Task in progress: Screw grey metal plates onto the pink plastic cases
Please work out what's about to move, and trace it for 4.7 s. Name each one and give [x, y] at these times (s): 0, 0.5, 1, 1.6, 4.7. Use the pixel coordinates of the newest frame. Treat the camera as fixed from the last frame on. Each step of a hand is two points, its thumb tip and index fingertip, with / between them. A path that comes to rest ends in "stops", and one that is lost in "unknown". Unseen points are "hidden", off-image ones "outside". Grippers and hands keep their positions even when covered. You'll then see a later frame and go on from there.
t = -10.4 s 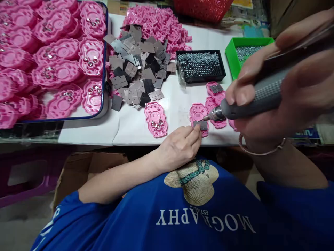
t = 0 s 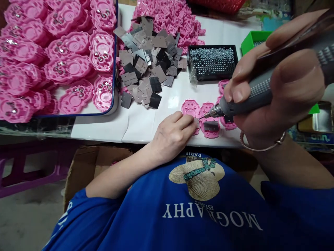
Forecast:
grey electric screwdriver: [271, 84] hidden outside outside hidden
left hand: [195, 128]/[197, 125] [195, 129]/[198, 127] [194, 129]/[198, 125] [195, 129]/[200, 125] [187, 129]/[192, 125]

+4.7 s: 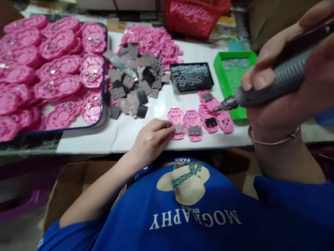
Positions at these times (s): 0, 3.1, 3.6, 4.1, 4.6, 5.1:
grey electric screwdriver: hidden hidden hidden [299, 65] outside outside
left hand: [173, 134]/[178, 130] [178, 147]/[183, 142] [180, 146]/[182, 141] [176, 143]/[182, 137] [179, 139]/[184, 131] [179, 139]/[186, 132]

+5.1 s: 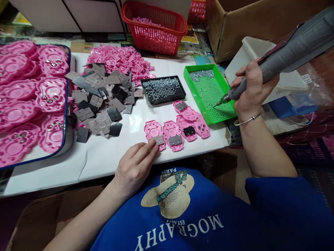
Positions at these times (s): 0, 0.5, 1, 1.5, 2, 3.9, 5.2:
grey electric screwdriver: [278, 61] [252, 75] [271, 68] [267, 69] [267, 66] [158, 115] [129, 118]
left hand: [157, 154]/[161, 146] [156, 154]/[159, 148] [155, 154]/[160, 147] [156, 153]/[161, 146] [156, 154]/[160, 147] [153, 158]/[159, 150] [155, 158]/[158, 153]
right hand: [253, 61]/[254, 64] [263, 41]/[270, 39] [256, 61]/[257, 60] [254, 63]/[254, 65] [261, 55]/[260, 55] [144, 84]/[152, 91] [106, 124]/[118, 115]

